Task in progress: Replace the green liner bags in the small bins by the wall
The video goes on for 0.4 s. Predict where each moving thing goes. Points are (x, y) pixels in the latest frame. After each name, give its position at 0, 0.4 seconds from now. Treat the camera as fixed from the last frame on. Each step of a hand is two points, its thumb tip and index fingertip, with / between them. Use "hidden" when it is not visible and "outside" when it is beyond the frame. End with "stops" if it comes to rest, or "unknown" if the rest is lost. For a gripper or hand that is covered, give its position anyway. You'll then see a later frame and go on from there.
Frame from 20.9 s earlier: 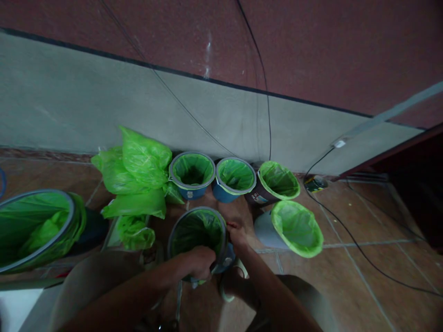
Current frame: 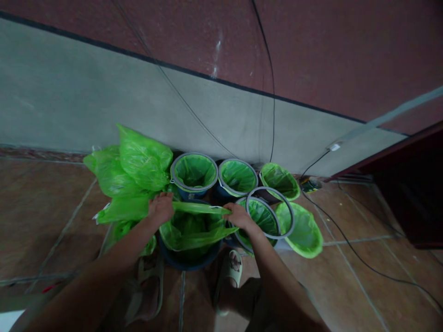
left hand: (169, 207)/(173, 197) (181, 239)/(186, 238)
right hand: (224, 216)/(221, 210) (217, 210)/(212, 206)

